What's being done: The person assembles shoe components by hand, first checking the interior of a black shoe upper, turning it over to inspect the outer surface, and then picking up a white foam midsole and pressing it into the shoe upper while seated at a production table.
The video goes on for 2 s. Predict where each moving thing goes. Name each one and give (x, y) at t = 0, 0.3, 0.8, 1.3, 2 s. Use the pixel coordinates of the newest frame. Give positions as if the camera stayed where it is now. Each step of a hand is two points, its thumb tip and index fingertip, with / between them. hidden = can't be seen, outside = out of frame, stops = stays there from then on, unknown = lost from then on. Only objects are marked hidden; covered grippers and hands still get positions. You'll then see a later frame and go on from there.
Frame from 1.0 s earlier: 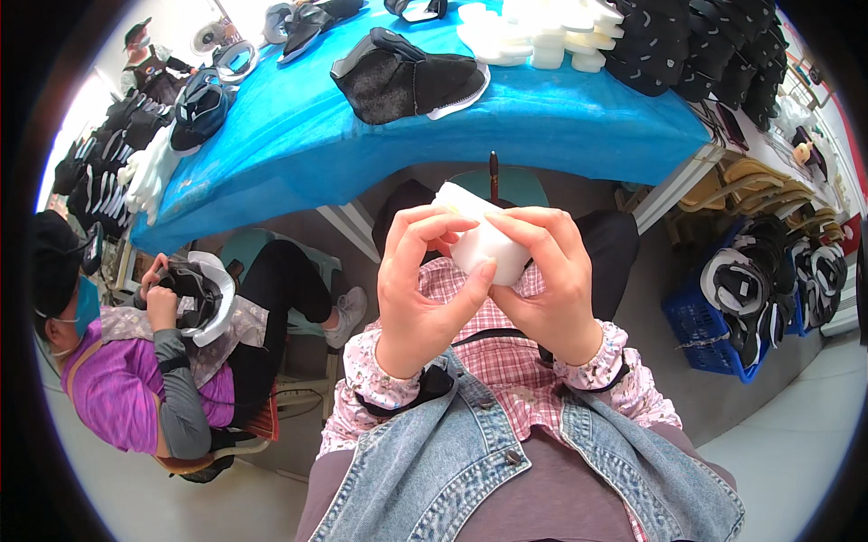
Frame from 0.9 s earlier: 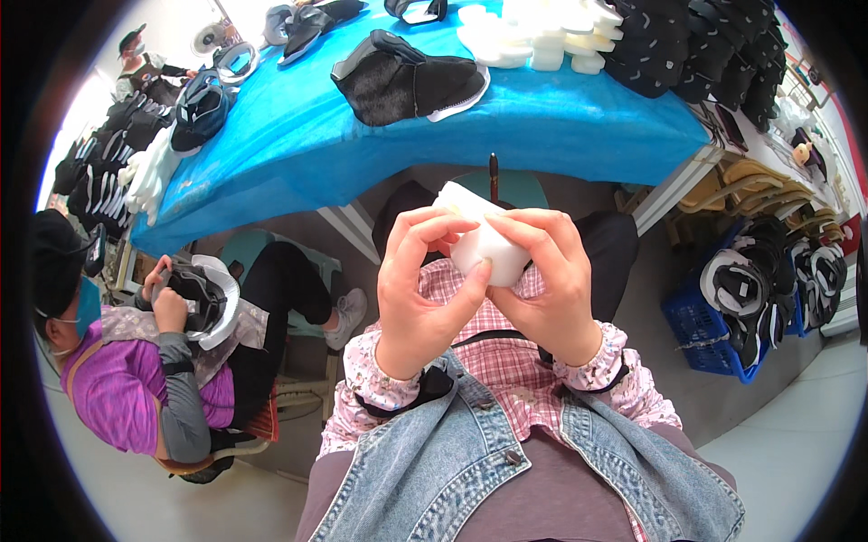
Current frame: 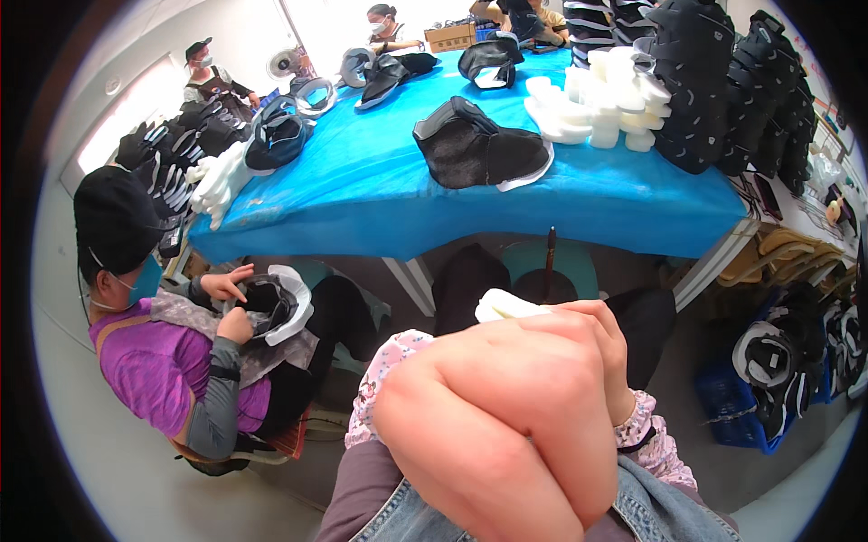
folded white foam piece: (515, 308) (520, 313) (528, 322) (567, 304) (492, 183)
left hand: outside outside (734, 515)/(783, 485) (658, 383)/(680, 296) (487, 230)/(450, 160)
right hand: (544, 350)/(553, 313) (539, 347)/(549, 304) (558, 344)/(569, 314) (586, 325)/(603, 300) (508, 189)/(507, 159)

